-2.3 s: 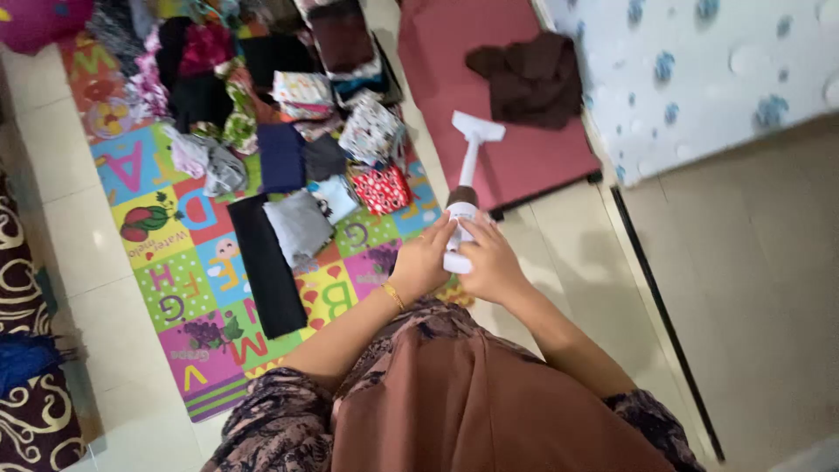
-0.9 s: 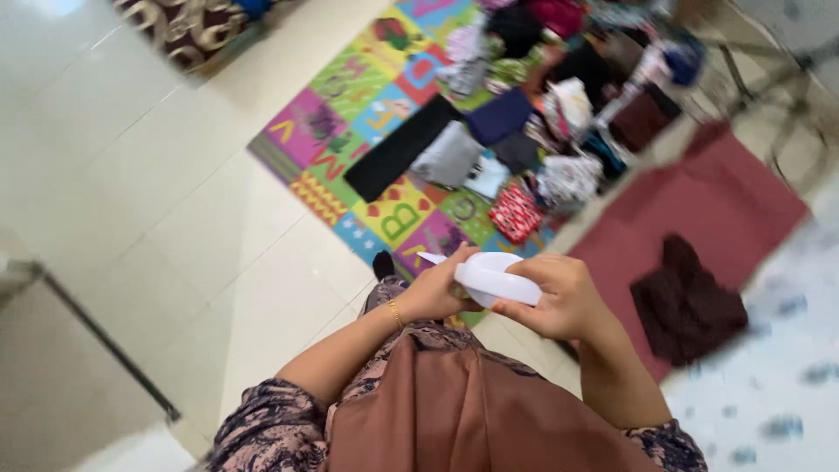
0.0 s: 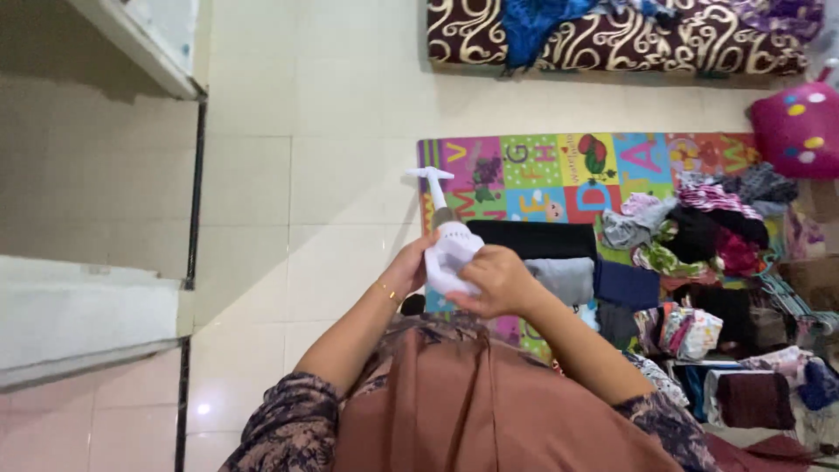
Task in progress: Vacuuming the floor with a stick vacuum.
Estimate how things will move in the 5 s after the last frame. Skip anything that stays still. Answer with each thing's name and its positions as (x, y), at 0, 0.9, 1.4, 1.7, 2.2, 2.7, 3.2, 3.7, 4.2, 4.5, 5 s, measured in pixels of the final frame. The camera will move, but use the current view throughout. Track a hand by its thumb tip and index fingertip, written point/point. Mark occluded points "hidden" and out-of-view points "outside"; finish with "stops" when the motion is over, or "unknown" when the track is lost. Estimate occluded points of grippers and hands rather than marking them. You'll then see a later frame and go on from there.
white stick vacuum: (447, 228) (432, 216) (450, 222) (459, 218) (465, 220) (501, 249) (506, 219) (528, 230) (530, 152) (519, 102) (532, 60)
left hand: (437, 231)/(456, 234) (423, 223)/(448, 233) (450, 231)/(467, 240) (461, 226)/(475, 233) (465, 231)/(480, 241) (505, 309)/(502, 285) (517, 280)/(516, 259) (546, 301)/(554, 285) (557, 193)/(561, 182) (542, 124)/(551, 114) (545, 69)/(553, 55)
right hand: (451, 297)/(467, 280) (433, 297)/(442, 275) (462, 293)/(465, 272) (470, 291)/(482, 272) (479, 295)/(475, 277) (538, 329)/(525, 316) (530, 283)/(521, 264) (566, 301)/(562, 289) (561, 198)/(559, 187) (544, 132)/(538, 122) (545, 76)/(545, 65)

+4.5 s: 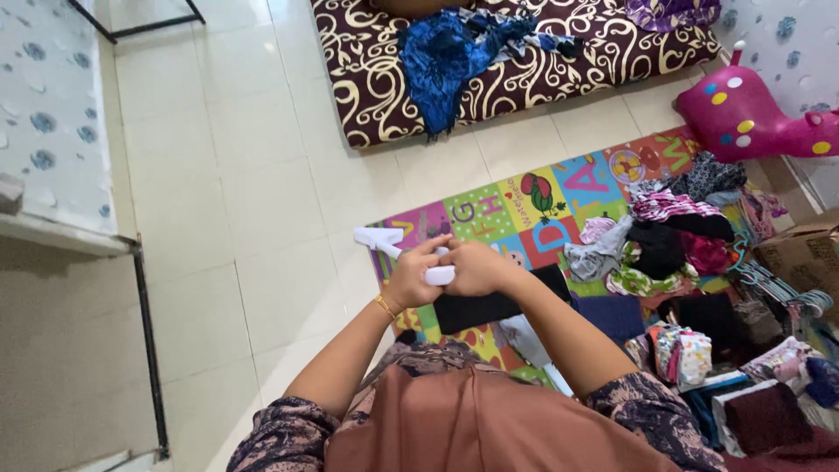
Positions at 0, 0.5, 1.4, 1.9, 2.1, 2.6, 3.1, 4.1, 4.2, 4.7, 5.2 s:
white stick vacuum: (414, 261) (412, 221) (477, 361) (502, 370) (504, 362) (504, 366) (385, 335) (391, 298) (394, 306) (429, 294) (483, 303)
left hand: (443, 279)/(449, 266) (429, 226)/(433, 210) (509, 431)/(508, 409) (514, 434)/(512, 415) (513, 419)/(513, 401) (511, 429)/(511, 410) (352, 382)/(357, 369) (340, 369)/(352, 337) (346, 370)/(356, 342) (378, 355)/(386, 338) (449, 383)/(453, 357)
right hand: (446, 287)/(440, 272) (429, 238)/(428, 220) (535, 441)/(524, 425) (541, 450)/(542, 433) (541, 441)/(539, 426) (531, 446)/(528, 435) (344, 413)/(349, 376) (350, 363)/(352, 340) (350, 373)/(349, 351) (384, 366)/(383, 349) (457, 389)/(455, 368)

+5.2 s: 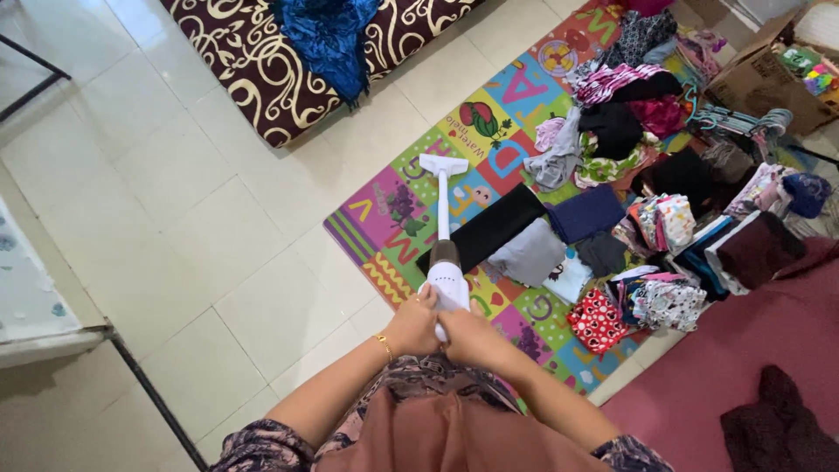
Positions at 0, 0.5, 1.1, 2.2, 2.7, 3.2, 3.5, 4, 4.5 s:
white stick vacuum: (444, 254) (463, 233) (472, 245) (455, 214) (465, 188) (472, 207) (481, 217) (487, 217) (470, 229)
left hand: (441, 343)/(437, 318) (456, 314)/(454, 299) (475, 320)/(476, 305) (448, 286)/(450, 274) (456, 260)/(459, 250) (458, 285)/(457, 271) (467, 297)/(466, 284) (478, 299)/(480, 278) (479, 315)/(473, 297)
right hand: (448, 347)/(440, 328) (465, 309)/(459, 288) (483, 320)/(468, 299) (460, 288)/(455, 274) (465, 263)/(463, 250) (468, 282)/(467, 268) (482, 294)/(480, 282) (489, 298)/(489, 287) (480, 316)/(467, 285)

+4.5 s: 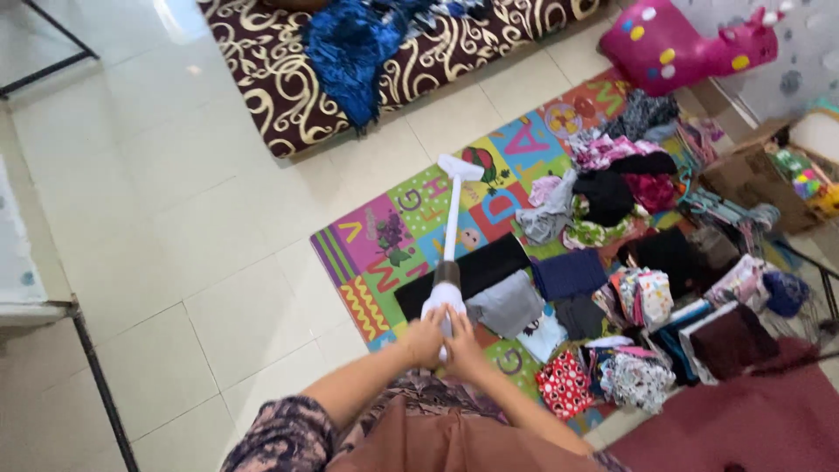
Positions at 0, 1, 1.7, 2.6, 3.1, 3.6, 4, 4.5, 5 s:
white stick vacuum: (447, 274) (359, 405) (305, 428) (296, 411) (284, 340) (298, 326) (277, 301) (258, 269) (215, 201)
left hand: (440, 363)/(438, 344) outside outside outside/(338, 470) (340, 414)/(333, 385) (351, 396)/(345, 374) (336, 361)/(323, 346) (305, 316)/(303, 311) (261, 252)/(261, 241)
right hand: (441, 365)/(434, 331) outside outside outside (336, 413)/(314, 402) (357, 389)/(343, 377) (333, 350)/(322, 342) (316, 321)/(306, 315) (263, 250)/(250, 243)

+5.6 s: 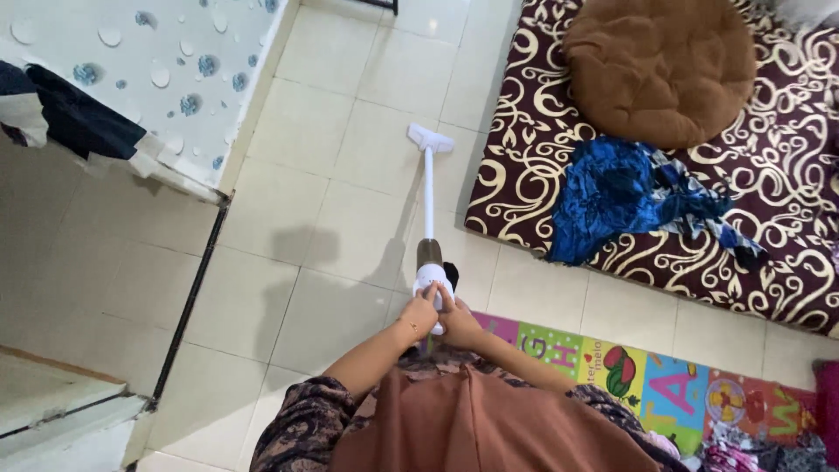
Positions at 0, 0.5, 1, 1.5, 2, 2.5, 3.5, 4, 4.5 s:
white stick vacuum: (429, 253) (444, 176) (445, 123) (444, 44) (443, 10) outside outside outside outside
left hand: (428, 322)/(428, 310) (446, 242)/(446, 237) (445, 191)/(448, 182) (442, 106)/(449, 100) (436, 72)/(442, 71) outside outside outside outside
right hand: (434, 343)/(432, 327) (454, 247)/(449, 233) (460, 188)/(456, 179) (453, 98)/(444, 86) (449, 56)/(449, 56) outside outside outside outside

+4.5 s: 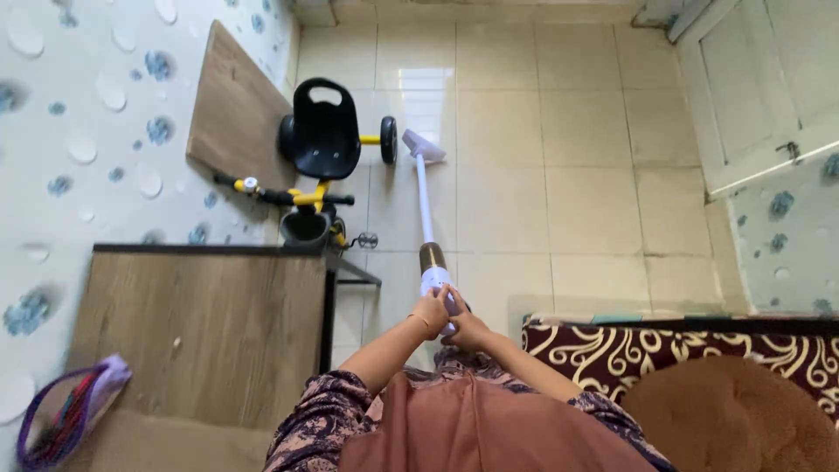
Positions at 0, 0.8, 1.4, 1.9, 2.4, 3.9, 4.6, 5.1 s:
white stick vacuum: (431, 257) (444, 186) (427, 110) (408, 73) outside outside outside outside
left hand: (435, 329)/(444, 315) (451, 253)/(456, 243) (446, 170)/(450, 163) (424, 126)/(426, 121) (400, 31)/(402, 30) outside outside outside
right hand: (444, 344)/(441, 328) (468, 256)/(463, 245) (455, 165)/(446, 157) (434, 122)/(430, 116) (413, 19)/(413, 16) outside outside outside

